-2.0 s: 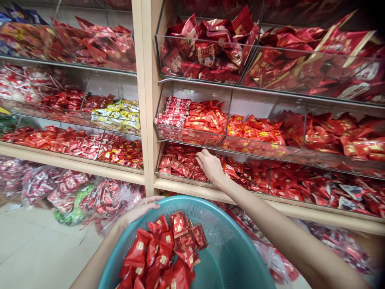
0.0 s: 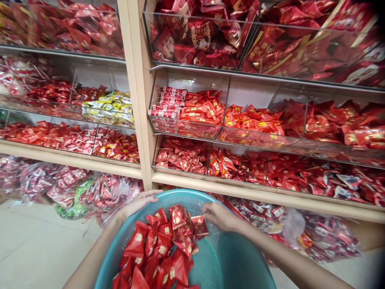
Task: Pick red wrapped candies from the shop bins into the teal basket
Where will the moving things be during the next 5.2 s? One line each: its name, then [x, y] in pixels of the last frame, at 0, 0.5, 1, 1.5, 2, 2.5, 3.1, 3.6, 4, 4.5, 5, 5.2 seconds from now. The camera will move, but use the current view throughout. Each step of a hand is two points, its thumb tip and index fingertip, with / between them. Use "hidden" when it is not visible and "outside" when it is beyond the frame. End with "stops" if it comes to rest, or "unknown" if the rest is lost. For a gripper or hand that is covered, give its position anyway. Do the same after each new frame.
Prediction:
teal plastic basket: [186, 245] [186, 242] [186, 240] [186, 238] [186, 241] [187, 244] [187, 246] [186, 245] [187, 240] [185, 232] stops
small red and gold wrapped candy: hidden hidden hidden hidden hidden [203, 154] [197, 189] [192, 213] stops
right hand: [204, 215]/[204, 219] [201, 202]/[201, 205] [197, 154]/[197, 154] [192, 148]/[190, 148] [196, 150]/[196, 151] [206, 150]/[205, 150] [208, 219]/[210, 222] [194, 201]/[195, 204] [183, 178]/[183, 177] [163, 149]/[166, 138] [160, 144]/[162, 139] [161, 148]/[165, 142]

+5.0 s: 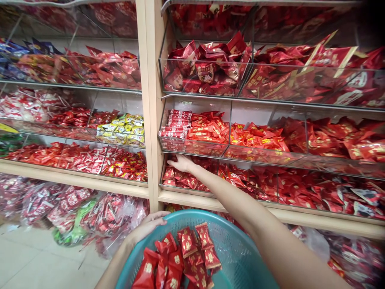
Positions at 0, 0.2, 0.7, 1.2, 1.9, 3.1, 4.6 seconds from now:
teal plastic basket: [197, 256] [199, 257] [198, 257] [199, 257] [201, 272] hidden [203, 276]
small red and gold wrapped candy: hidden hidden hidden hidden [186, 204] [203, 234] [205, 237]
right hand: [168, 161]/[170, 156] [169, 166]/[173, 160] [180, 160]/[176, 159] unknown

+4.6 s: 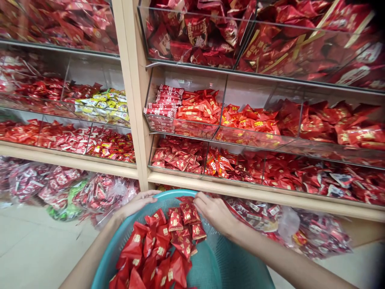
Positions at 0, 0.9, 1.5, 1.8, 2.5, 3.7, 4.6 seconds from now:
teal plastic basket: [185, 245] [184, 240] [183, 233] [183, 232] [183, 233] [183, 237] [184, 245]
small red and gold wrapped candy: [186, 200] [177, 204] [176, 208] [176, 208] [177, 208] [176, 208] hidden
small red and gold wrapped candy: hidden hidden hidden hidden hidden [190, 152] [193, 211]
right hand: [198, 204]/[197, 206] [183, 214]/[180, 214] [183, 148]/[186, 140] [182, 146]/[187, 141] [184, 153]/[186, 146] [192, 148]/[192, 150] [199, 210]/[200, 215]

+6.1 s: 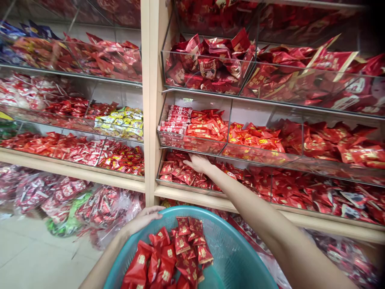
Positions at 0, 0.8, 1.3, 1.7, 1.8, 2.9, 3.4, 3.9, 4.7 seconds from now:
teal plastic basket: [192, 254] [192, 254] [193, 268] [193, 271] [193, 271] [192, 263] [193, 261] [192, 261] [193, 268]
small red and gold wrapped candy: hidden hidden hidden [182, 222] [178, 225] [173, 228] stops
right hand: [184, 161]/[185, 153] [186, 169]/[189, 153] [198, 195]/[197, 172] [190, 253]/[184, 218] [186, 258]/[180, 223] [178, 254]/[174, 238] [187, 170]/[189, 166] [183, 166]/[186, 159] [184, 195]/[184, 175]

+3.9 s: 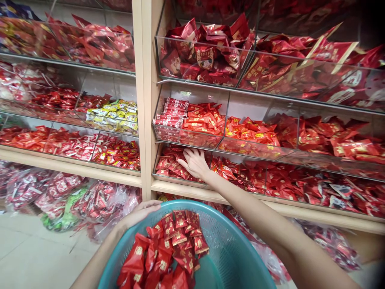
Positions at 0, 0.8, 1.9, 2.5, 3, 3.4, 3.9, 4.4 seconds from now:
small red and gold wrapped candy: hidden [184, 173] [178, 218] [180, 218] [180, 218] [179, 218] [180, 218] hidden
right hand: [179, 161]/[183, 154] [180, 189]/[181, 169] [175, 257]/[177, 228] [195, 165]/[195, 165] [198, 161]/[200, 162] [199, 161]/[199, 158] [201, 173]/[196, 156] [202, 218]/[195, 198]

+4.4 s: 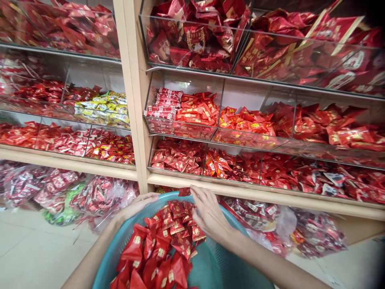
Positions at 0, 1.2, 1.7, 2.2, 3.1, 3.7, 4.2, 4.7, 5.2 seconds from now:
teal plastic basket: [185, 246] [186, 237] [191, 228] [184, 224] [182, 230] [183, 232] [184, 244] [187, 253] [186, 256]
small red and gold wrapped candy: [198, 233] [201, 231] [206, 231] [206, 233] [199, 235] stops
small red and gold wrapped candy: [185, 192] [186, 201] hidden hidden hidden hidden hidden hidden hidden
small red and gold wrapped candy: hidden hidden hidden hidden hidden hidden [199, 155] [195, 205] [213, 227]
left hand: [160, 199]/[164, 197] [161, 198]/[166, 193] [161, 197]/[171, 194] [154, 203]/[163, 194] [152, 205]/[159, 198] [154, 202]/[163, 197] [154, 203]/[161, 196] stops
right hand: [196, 208]/[189, 189] [215, 212]/[211, 204] [222, 216]/[217, 206] [221, 215]/[215, 205] [191, 153]/[190, 153] [192, 152]/[192, 153] [202, 154]/[200, 156] [200, 203]/[198, 206] [217, 214]/[216, 217]

